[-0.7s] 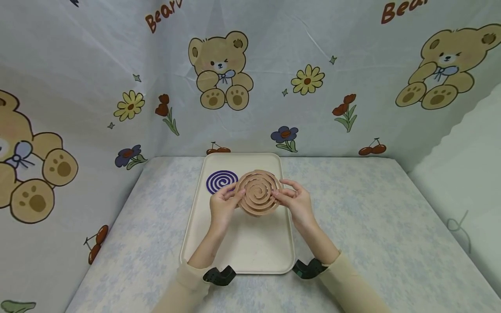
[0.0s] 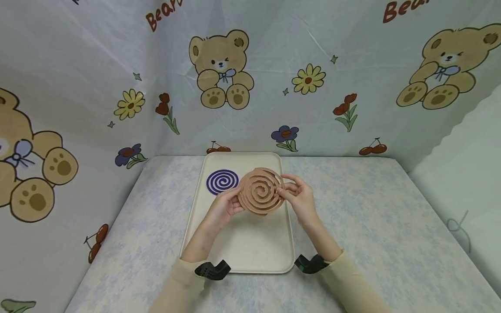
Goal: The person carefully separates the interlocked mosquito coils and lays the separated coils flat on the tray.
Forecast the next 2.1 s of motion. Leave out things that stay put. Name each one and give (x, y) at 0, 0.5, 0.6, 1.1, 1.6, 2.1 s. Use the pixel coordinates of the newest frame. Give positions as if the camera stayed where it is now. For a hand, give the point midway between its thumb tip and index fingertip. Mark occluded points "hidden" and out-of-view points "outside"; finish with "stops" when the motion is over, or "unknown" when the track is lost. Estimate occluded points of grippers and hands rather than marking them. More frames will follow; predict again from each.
tan mosquito coil: (259, 193) (260, 193) (259, 193) (255, 194) (238, 194) (224, 208)
left hand: (247, 188) (249, 187) (247, 186) (240, 182) (226, 183) (220, 192)

